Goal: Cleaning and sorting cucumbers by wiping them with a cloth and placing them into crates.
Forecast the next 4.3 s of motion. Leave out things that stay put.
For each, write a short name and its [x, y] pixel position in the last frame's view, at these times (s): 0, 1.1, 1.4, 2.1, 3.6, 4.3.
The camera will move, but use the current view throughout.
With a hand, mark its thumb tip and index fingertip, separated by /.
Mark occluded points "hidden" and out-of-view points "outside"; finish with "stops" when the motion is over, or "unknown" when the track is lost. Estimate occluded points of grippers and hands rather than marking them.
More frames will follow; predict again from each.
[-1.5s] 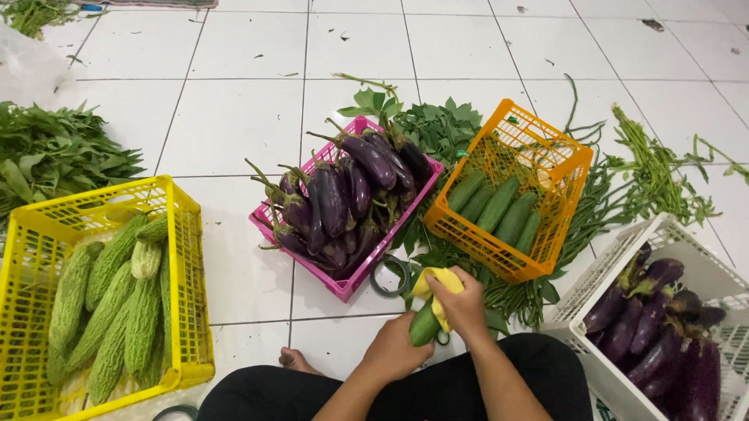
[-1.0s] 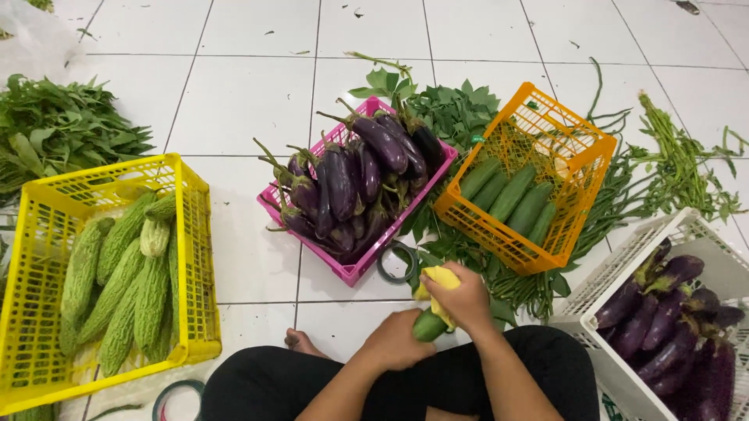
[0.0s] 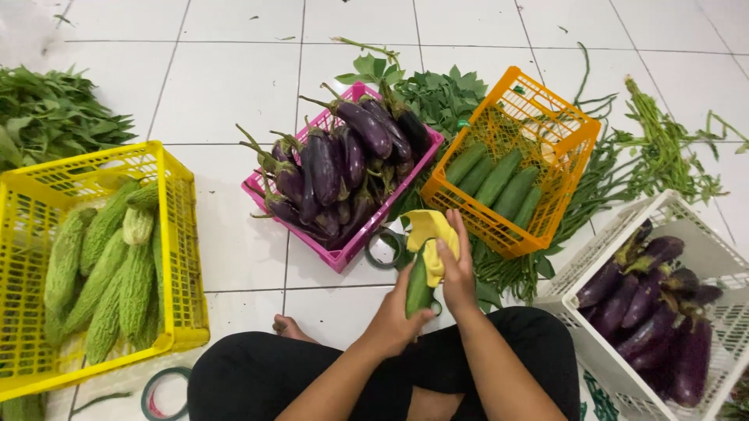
green cucumber: [418, 284] [390, 249] [426, 286] [429, 294] [404, 289] [412, 284]
yellow cloth: [432, 239] [403, 251] [440, 235] [439, 239] [425, 237] [433, 236]
left hand: [430, 311]/[413, 264] [390, 273]/[386, 236] [439, 321]/[422, 261] [440, 327]/[423, 267] [412, 297]/[403, 256] [383, 276]/[390, 264]
right hand: [437, 242]/[454, 212] [404, 270]/[414, 237] [463, 240]/[450, 232] [452, 244]/[455, 231] [425, 256]/[439, 221] [466, 245]/[448, 235]

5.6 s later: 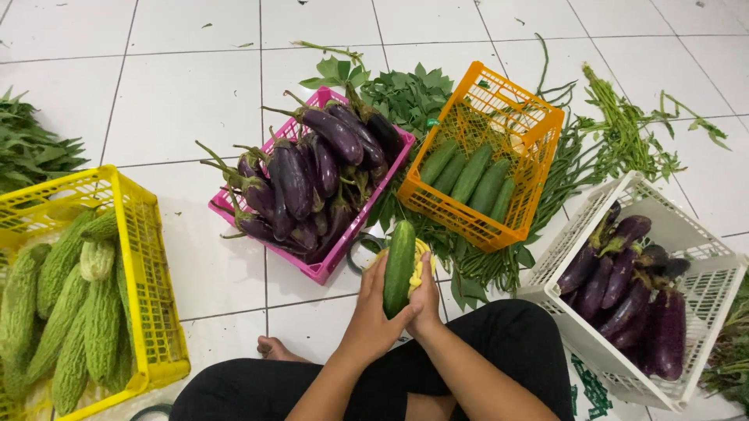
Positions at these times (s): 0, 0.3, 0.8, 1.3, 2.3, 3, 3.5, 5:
green cucumber: [399, 268] [403, 262] [419, 301] [394, 282] [390, 267] [412, 364] [400, 309] [424, 337]
yellow cloth: [420, 263] [433, 247] [430, 256] [419, 238] [434, 265] [417, 327] [429, 295] [411, 297]
left hand: [418, 306]/[389, 256] [412, 314]/[394, 258] [415, 342]/[419, 319] [397, 292]/[388, 263] [380, 311]/[380, 252] [392, 348]/[431, 362] [364, 279]/[389, 280] [425, 360]/[424, 356]
right hand: [430, 258]/[403, 260] [436, 253]/[422, 247] [452, 246]/[442, 237] [414, 248]/[424, 232] [403, 296]/[406, 279] [455, 331]/[451, 320] [429, 256]/[429, 267] [464, 247]/[440, 266]

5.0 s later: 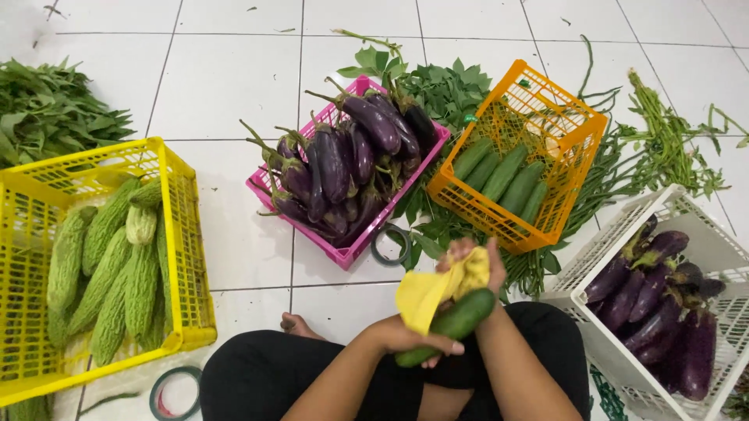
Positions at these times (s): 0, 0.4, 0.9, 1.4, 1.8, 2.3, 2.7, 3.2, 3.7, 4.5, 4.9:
green cucumber: [451, 326] [438, 312] [429, 308] [428, 268] [451, 319] [383, 290] [342, 265] [366, 269] [390, 271] [384, 275] [421, 298]
yellow cloth: [439, 288] [442, 253] [444, 287] [426, 262] [463, 258] [388, 258] [370, 273] [391, 264] [407, 254] [406, 277] [425, 240]
left hand: [451, 348]/[449, 345] [445, 311]/[453, 288] [436, 330]/[425, 298] [441, 302]/[417, 248] [454, 357]/[451, 283] [357, 305]/[386, 256] [314, 295]/[344, 236] [348, 308]/[362, 246] [369, 296]/[380, 246] [419, 317]/[373, 244] [442, 348]/[414, 259]
right hand: [495, 242]/[470, 259] [480, 257]/[467, 223] [441, 273]/[438, 275] [446, 258]/[442, 232] [488, 256]/[487, 231] [374, 279]/[374, 233] [369, 294]/[398, 240] [377, 288]/[395, 238] [402, 261]/[412, 216] [430, 275]/[426, 244] [464, 235]/[451, 208]

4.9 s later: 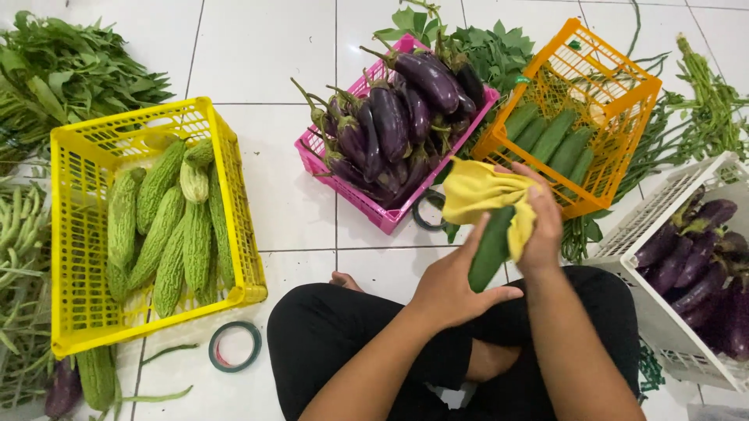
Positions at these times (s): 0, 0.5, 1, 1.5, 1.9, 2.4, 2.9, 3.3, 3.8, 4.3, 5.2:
green cucumber: [491, 249] [480, 243] [492, 261] [493, 261] [486, 255] [472, 259] [478, 265] [479, 265] [471, 250] [416, 206] [482, 250]
yellow cloth: [487, 198] [494, 212] [487, 235] [491, 233] [484, 225] [482, 238] [492, 239] [477, 243] [488, 216] [442, 230] [503, 219]
left hand: [517, 294]/[481, 213] [483, 267]/[459, 242] [503, 280]/[481, 282] [501, 284]/[485, 284] [496, 280]/[478, 274] [472, 278]/[455, 263] [486, 282]/[468, 268] [485, 286]/[465, 274] [472, 248]/[462, 226] [415, 239]/[417, 204] [466, 243]/[464, 254]
right hand: [532, 192]/[514, 167] [520, 211]/[520, 201] [513, 218]/[518, 216] [530, 214]/[514, 212] [506, 205]/[498, 209] [471, 227]/[479, 222] [481, 230]/[483, 219] [497, 215]/[487, 224] [499, 222]/[500, 186] [447, 258]/[454, 220] [538, 219]/[540, 224]

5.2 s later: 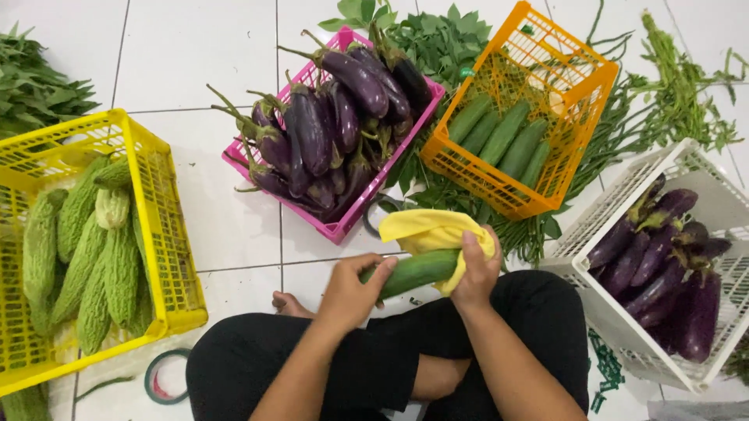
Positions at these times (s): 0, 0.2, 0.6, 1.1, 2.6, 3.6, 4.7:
green cucumber: [412, 272] [424, 288] [399, 248] [394, 239] [422, 270] [362, 212] [516, 172]
yellow cloth: [437, 235] [447, 248] [421, 228] [411, 214] [458, 214] [414, 336] [392, 376]
left hand: [393, 265]/[393, 276] [399, 261]/[409, 298] [406, 265]/[382, 247] [401, 266]/[384, 236] [418, 295]/[403, 293] [395, 265]/[371, 239] [427, 295]/[428, 273]
right hand: [472, 235]/[476, 240] [476, 251]/[484, 257] [443, 211]/[434, 212] [407, 251]/[408, 223] [466, 231]/[469, 229] [446, 326]/[416, 281] [506, 177]/[502, 170]

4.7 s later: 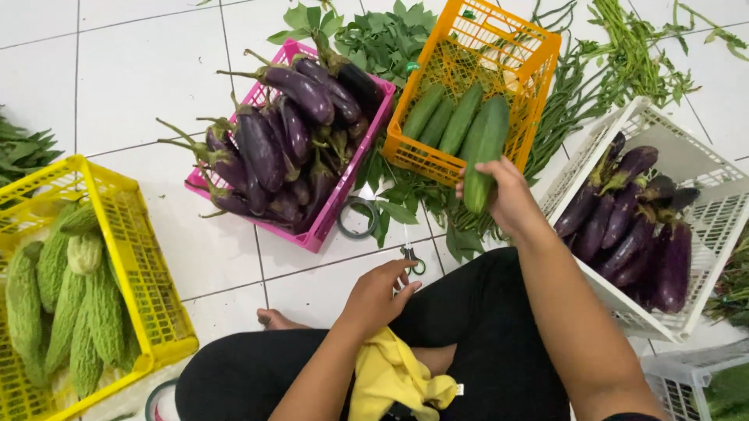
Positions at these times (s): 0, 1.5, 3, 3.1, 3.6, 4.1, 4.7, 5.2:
green cucumber: [486, 153] [447, 74] stops
yellow cloth: [392, 377] [392, 377] hidden hidden hidden hidden [391, 366] [437, 199]
dark green cucumber: hidden hidden outside outside outside [481, 281] [353, 254] [395, 253]
left hand: [416, 286]/[415, 264] [411, 282]/[404, 266] [602, 387]/[600, 377] [597, 384]/[594, 374] [586, 380]/[586, 365] [489, 275]/[491, 273] [353, 271]/[343, 229] [397, 280]/[388, 242]
right hand: [476, 159]/[474, 153] [541, 208]/[547, 191] outside outside [730, 357]/outside [579, 349]/[613, 328] [422, 386]/[408, 372] [402, 233]/[389, 220]

